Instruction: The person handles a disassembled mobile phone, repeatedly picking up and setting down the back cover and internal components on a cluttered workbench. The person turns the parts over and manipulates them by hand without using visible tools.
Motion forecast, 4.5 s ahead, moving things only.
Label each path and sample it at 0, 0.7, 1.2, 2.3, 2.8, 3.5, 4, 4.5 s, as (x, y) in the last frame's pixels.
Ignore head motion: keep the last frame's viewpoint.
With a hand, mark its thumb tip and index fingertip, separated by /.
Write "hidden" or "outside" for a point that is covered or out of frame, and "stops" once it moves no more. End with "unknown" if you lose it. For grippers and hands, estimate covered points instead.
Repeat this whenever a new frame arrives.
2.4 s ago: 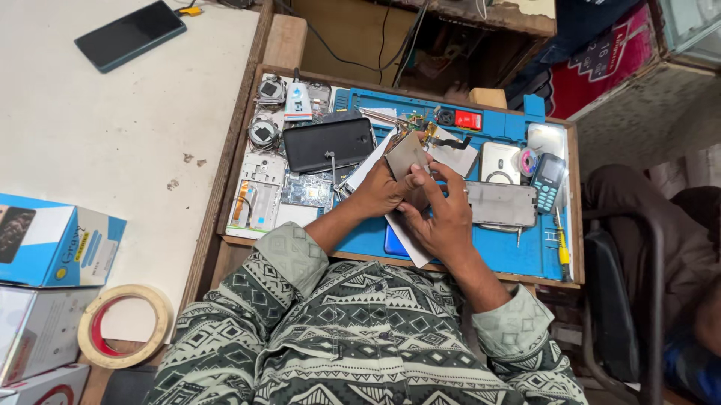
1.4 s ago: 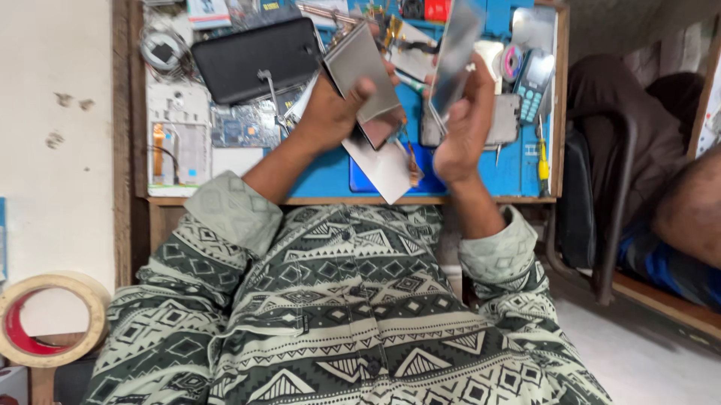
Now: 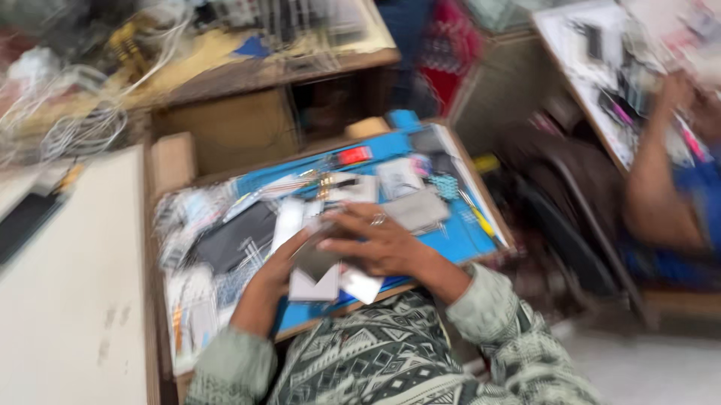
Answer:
stack of grey metal-backed phone display panels: (318, 256) (293, 255) (317, 250) (301, 242) (302, 246) (314, 253) stops
left hand: (304, 233)/(328, 232) (270, 267)/(284, 237) (334, 258)/(302, 211) (314, 256)/(287, 207) (321, 247)/(285, 205) (312, 241)/(307, 208) (314, 242)/(309, 209) (315, 241)/(316, 213)
right hand: (340, 267)/(324, 248) (320, 296)/(311, 241) (344, 267)/(334, 231) (323, 277)/(317, 240) (322, 277)/(319, 246) (347, 243)/(344, 225) (347, 254)/(339, 229) (339, 279)/(332, 237)

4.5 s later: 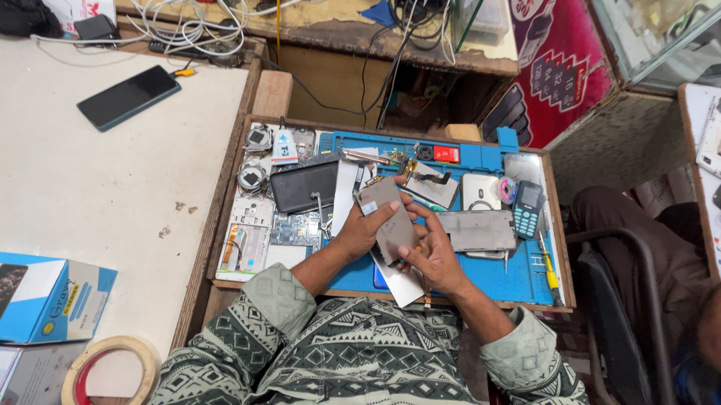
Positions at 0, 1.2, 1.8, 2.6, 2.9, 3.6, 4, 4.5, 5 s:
left hand: (396, 204)/(404, 180) (404, 212)/(410, 187) (402, 214)/(409, 191) (402, 214)/(409, 192) (403, 212)/(409, 190) (401, 210)/(407, 187) (400, 207)/(407, 192) (403, 212)/(407, 201) (403, 211)/(407, 200)

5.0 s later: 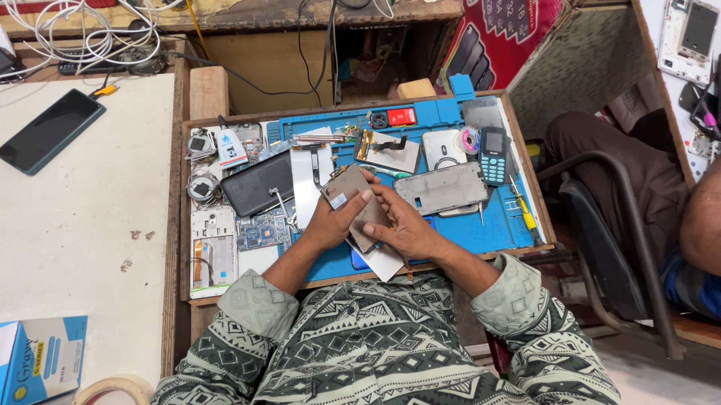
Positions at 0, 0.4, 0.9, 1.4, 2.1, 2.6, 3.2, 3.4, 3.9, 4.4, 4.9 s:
right hand: (366, 229)/(361, 193) (367, 228)/(360, 192) (366, 229)/(362, 192) (365, 232)/(362, 188) (366, 238)/(359, 192) (365, 235)/(359, 192) (370, 244)/(360, 191) (371, 245)/(362, 187) (372, 225)/(361, 188) stops

